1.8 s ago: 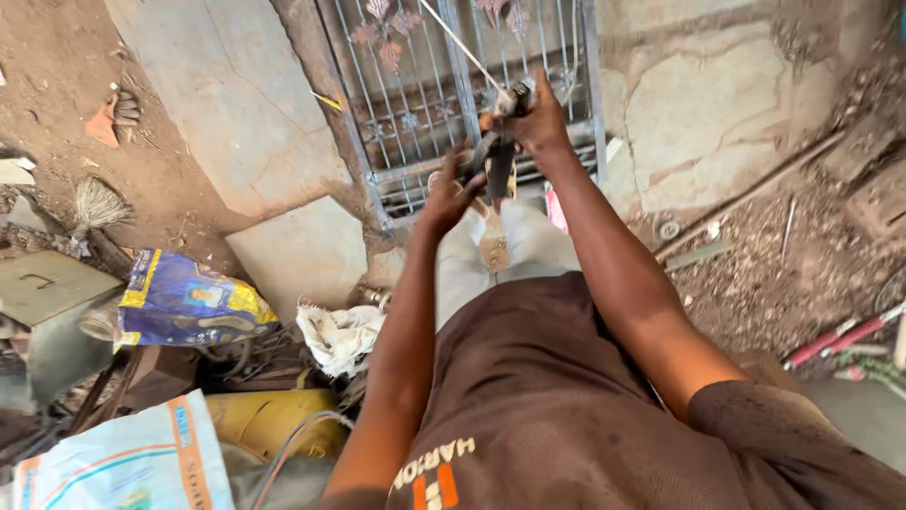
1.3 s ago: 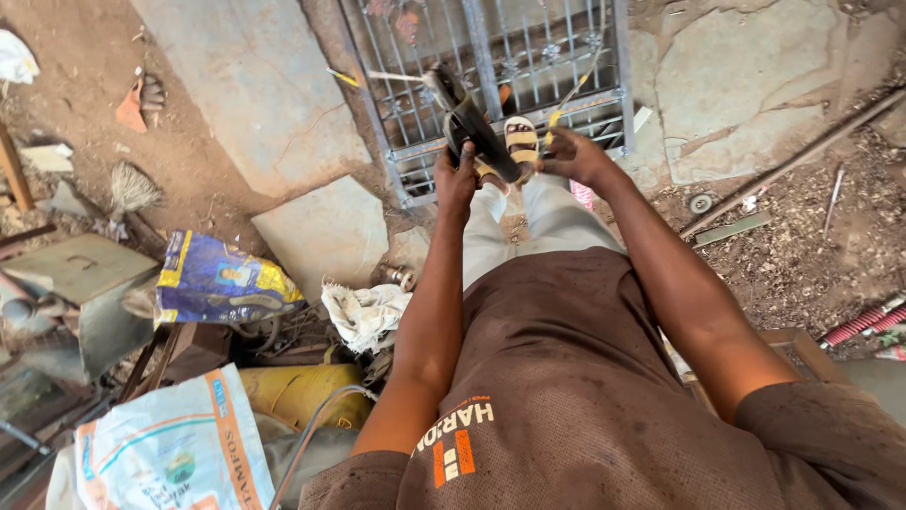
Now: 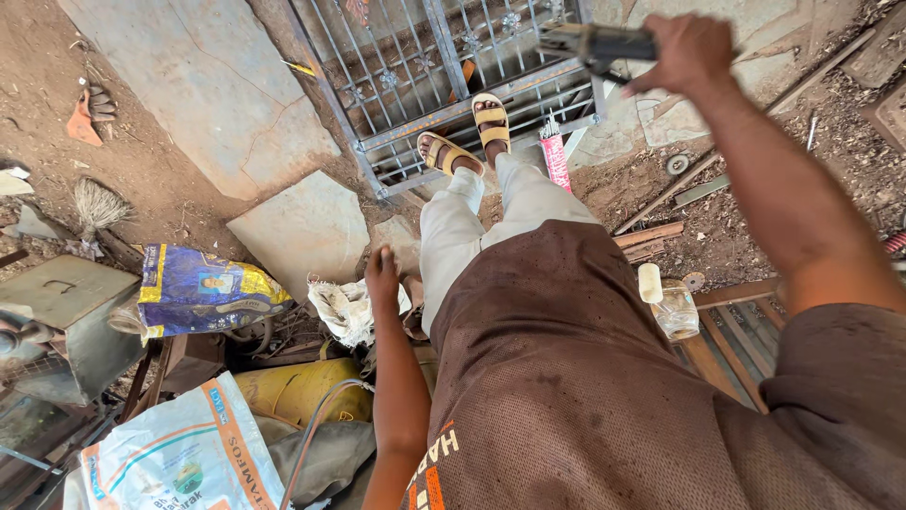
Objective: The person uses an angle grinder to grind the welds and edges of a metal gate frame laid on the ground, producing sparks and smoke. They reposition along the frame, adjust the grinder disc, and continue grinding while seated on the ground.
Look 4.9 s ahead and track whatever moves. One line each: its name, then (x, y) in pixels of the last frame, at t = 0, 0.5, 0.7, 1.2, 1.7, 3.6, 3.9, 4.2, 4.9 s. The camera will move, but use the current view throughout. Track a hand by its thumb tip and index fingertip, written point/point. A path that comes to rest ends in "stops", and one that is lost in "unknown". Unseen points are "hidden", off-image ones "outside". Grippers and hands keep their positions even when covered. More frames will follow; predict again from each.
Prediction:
black welding electrode holder with rod and cable: (612, 44) (583, 9) (601, 15) (701, 61) (802, 125) hidden hidden hidden hidden
left hand: (387, 235)/(388, 230) (402, 280)/(409, 279) (410, 293)/(416, 292) (390, 300)/(393, 297) (373, 284)/(378, 284) (328, 2)/(338, 14) outside outside outside
right hand: (619, 106)/(652, 46) (599, 66)/(624, 1) (582, 62)/(611, 8) (654, 82)/(686, 47) (750, 121)/(816, 115) unknown

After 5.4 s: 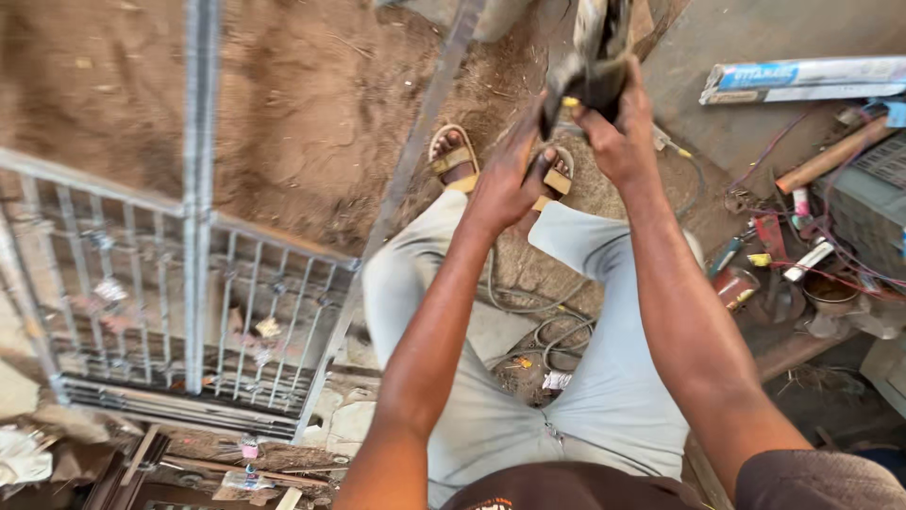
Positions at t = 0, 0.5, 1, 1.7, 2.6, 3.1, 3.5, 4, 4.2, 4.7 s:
black welding electrode holder with rod and cable: (597, 68) outside outside outside outside outside outside outside outside outside
left hand: (552, 148)/(538, 92) (569, 28)/(564, 33) (553, 10)/(544, 14) (547, 12)/(540, 14) (553, 10)/(547, 12) (551, 8)/(544, 12) (552, 7)/(546, 11) (552, 8)/(546, 11) (551, 7)/(546, 12) (547, 3)/(540, 6)
right hand: (573, 105)/(594, 65) outside outside outside outside outside outside outside outside outside

